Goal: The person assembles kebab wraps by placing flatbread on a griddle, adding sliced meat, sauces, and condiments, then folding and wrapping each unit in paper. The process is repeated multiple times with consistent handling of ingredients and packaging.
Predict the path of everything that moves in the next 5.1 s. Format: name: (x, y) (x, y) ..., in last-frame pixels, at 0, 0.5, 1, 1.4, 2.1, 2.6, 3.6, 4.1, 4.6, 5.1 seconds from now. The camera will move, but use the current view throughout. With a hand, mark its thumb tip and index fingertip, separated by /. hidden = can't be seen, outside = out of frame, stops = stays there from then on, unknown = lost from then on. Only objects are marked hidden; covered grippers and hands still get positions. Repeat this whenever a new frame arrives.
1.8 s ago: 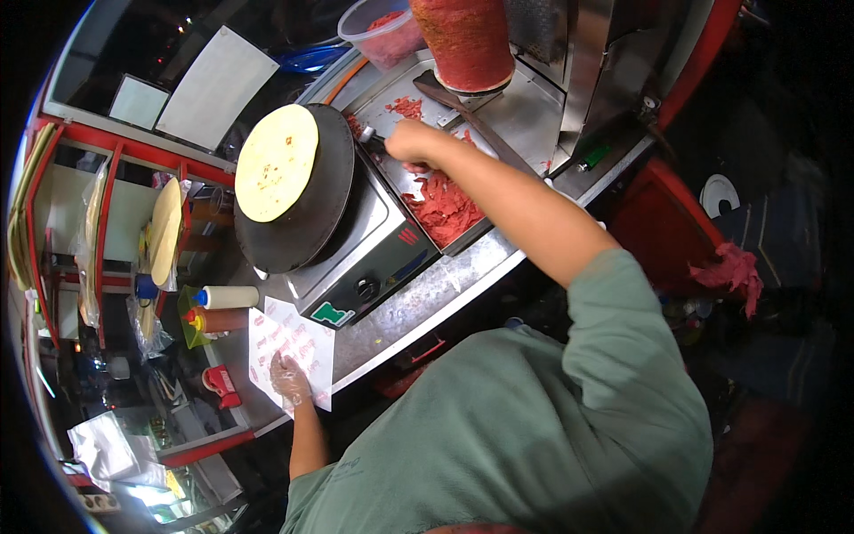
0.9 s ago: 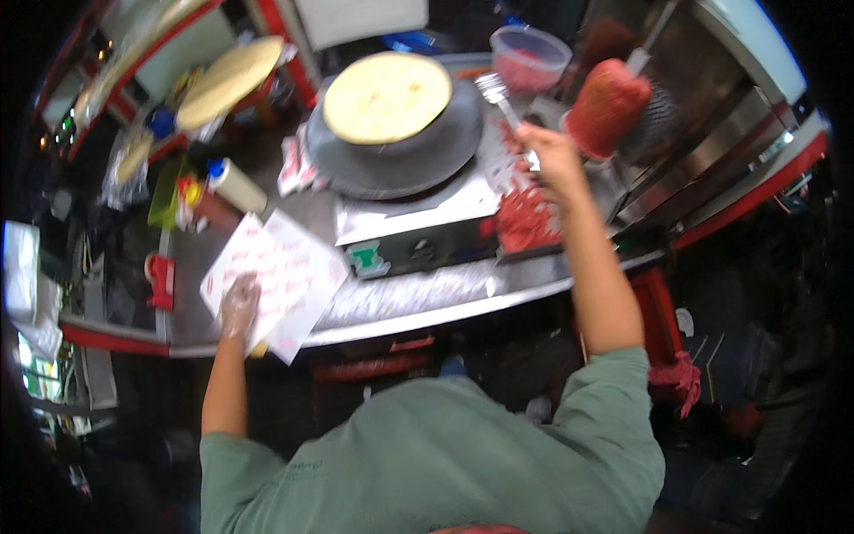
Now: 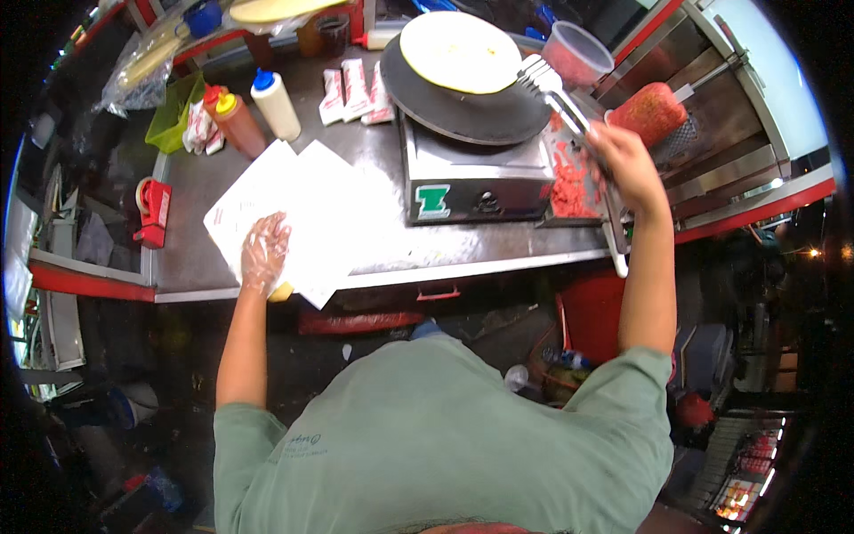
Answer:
metal tongs: (567, 109) outside (531, 122) (513, 105) (518, 173) (571, 152) (498, 30) (557, 39) (522, 42) (524, 56)
toasted round flatbread: (460, 52) outside (459, 73) (459, 73) (459, 73) (459, 73) (439, 63) (454, 66) (456, 42) (452, 48)
left hand: (286, 230)/(281, 220) (268, 239)/(264, 230) (261, 225)/(256, 221) (261, 231)/(256, 227) (284, 229)/(277, 219) (306, 239)/(285, 215) (439, 301)/(442, 279) (379, 341)/(386, 315) (366, 335)/(373, 313) (392, 315)/(397, 303)
right hand: (582, 140)/(572, 144) (544, 10)/(531, 4) (537, 131)/(540, 142) (511, 106)/(507, 114) (543, 204)/(535, 219) (582, 174)/(575, 192) (517, 41)/(524, 57) (568, 61)/(571, 58) (539, 59)/(534, 46) (539, 66)/(539, 62)

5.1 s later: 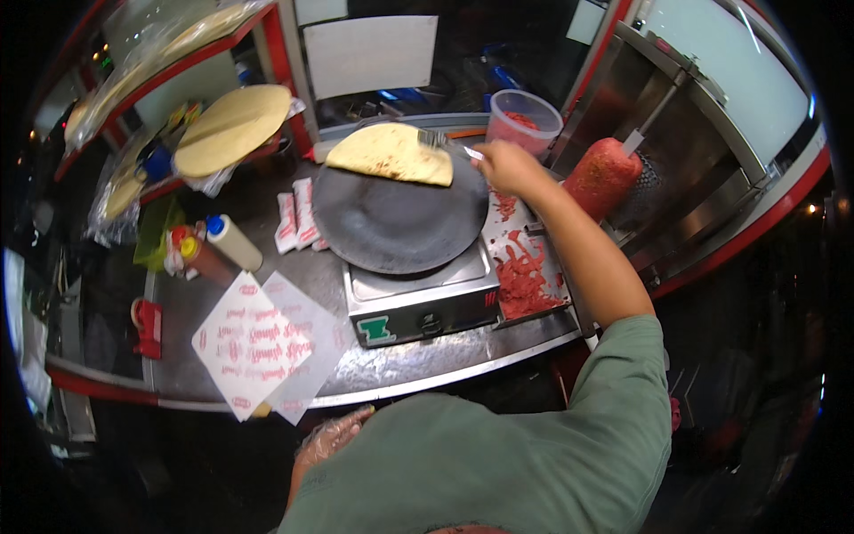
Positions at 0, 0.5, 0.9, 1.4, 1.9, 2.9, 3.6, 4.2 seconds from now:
metal tongs: (460, 150) (529, 114) (532, 112) (535, 109) (517, 73) (471, 168) (479, 134) (485, 106)
large bunch of sliced red meat: hidden hidden hidden (523, 118) (498, 91) (394, 214) stops
right hand: (477, 158)/(478, 151) (535, 117)/(537, 111) (506, 119)/(509, 117) (541, 105)/(541, 101) (530, 75)/(531, 79) (488, 193)/(488, 172) (515, 108)/(518, 103) (500, 111)/(509, 107)

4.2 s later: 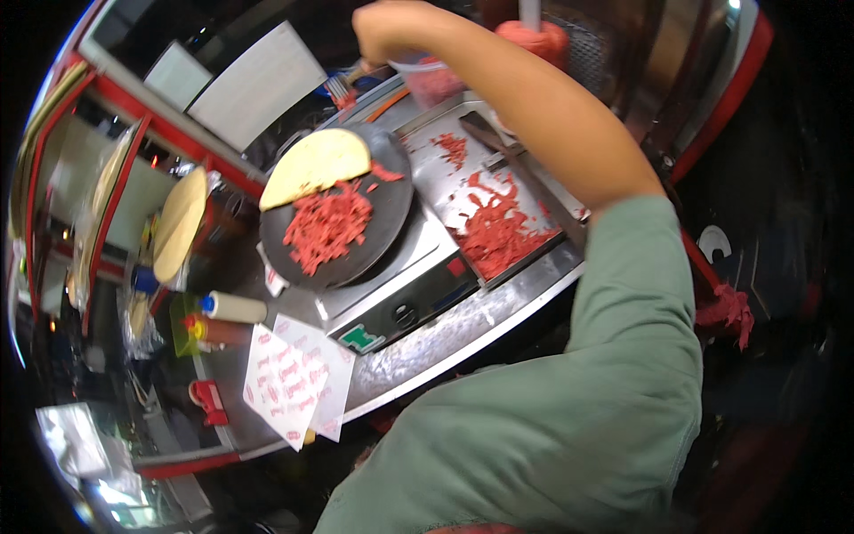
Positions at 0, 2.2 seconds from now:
metal tongs: (352, 79) (319, 81)
toasted round flatbread: (316, 166) (304, 129)
small bunch of sliced red meat: (344, 101) (374, 217)
left hand: (371, 424)/(372, 419) (413, 450)/(408, 444)
right hand: (369, 74)/(379, 62) (344, 77)/(335, 78)

